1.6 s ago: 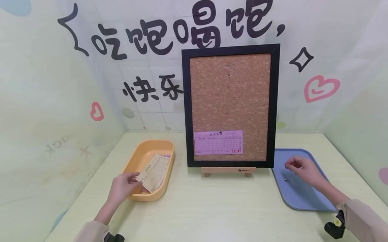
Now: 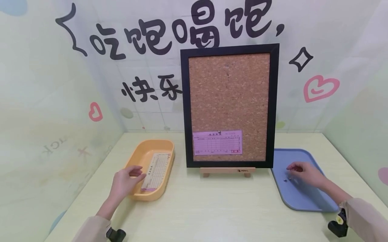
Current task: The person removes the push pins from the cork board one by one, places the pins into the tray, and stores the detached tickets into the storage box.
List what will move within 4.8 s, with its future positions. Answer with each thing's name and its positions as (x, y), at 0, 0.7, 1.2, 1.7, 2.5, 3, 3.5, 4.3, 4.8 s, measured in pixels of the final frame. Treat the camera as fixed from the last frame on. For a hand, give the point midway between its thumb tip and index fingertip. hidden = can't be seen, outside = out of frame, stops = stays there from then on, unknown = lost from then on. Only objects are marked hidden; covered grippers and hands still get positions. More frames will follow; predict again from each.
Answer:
left hand: (140, 171) (180, 146) (186, 142) stops
right hand: (282, 171) (264, 147) (247, 141) (229, 138) (218, 135) (216, 133) (215, 133) (212, 138) (217, 133)

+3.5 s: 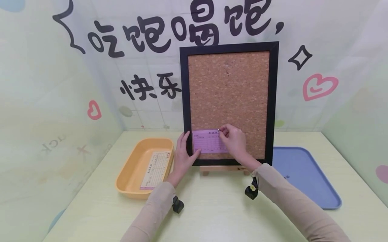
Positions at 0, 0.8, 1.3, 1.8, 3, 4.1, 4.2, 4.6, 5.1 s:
small dark push pin: (219, 130) (218, 132) (219, 130) (219, 130) (219, 131) (219, 130) (219, 130) (221, 133) (227, 136)
right hand: (215, 131) (212, 137) (216, 131) (215, 131) (214, 132) (215, 131) (214, 132) (215, 136) (221, 138)

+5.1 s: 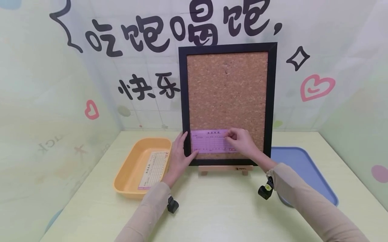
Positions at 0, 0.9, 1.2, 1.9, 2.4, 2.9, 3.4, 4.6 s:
purple paper ticket: (215, 141) (215, 141) (215, 141) (216, 141) (215, 141) (213, 143) (199, 143) (147, 150)
small dark push pin: (226, 136) (225, 137) (225, 137) (225, 137) (225, 137) (229, 138) (240, 142) (275, 152)
left hand: (187, 141) (187, 130) (190, 132) (192, 135) (190, 133) (187, 133) (172, 135) (116, 149)
right hand: (220, 138) (220, 139) (220, 139) (220, 139) (220, 139) (224, 140) (236, 143) (271, 153)

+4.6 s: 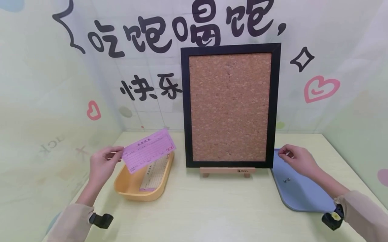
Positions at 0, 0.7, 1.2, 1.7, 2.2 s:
purple paper ticket: (149, 151) (142, 158) (148, 165) (153, 170) (156, 170)
small dark push pin: (278, 154) (288, 167) (296, 171) (295, 173) (292, 178)
left hand: (118, 150) (114, 161) (124, 167) (134, 177) (141, 181)
right hand: (273, 155) (282, 167) (290, 172) (290, 173) (286, 179)

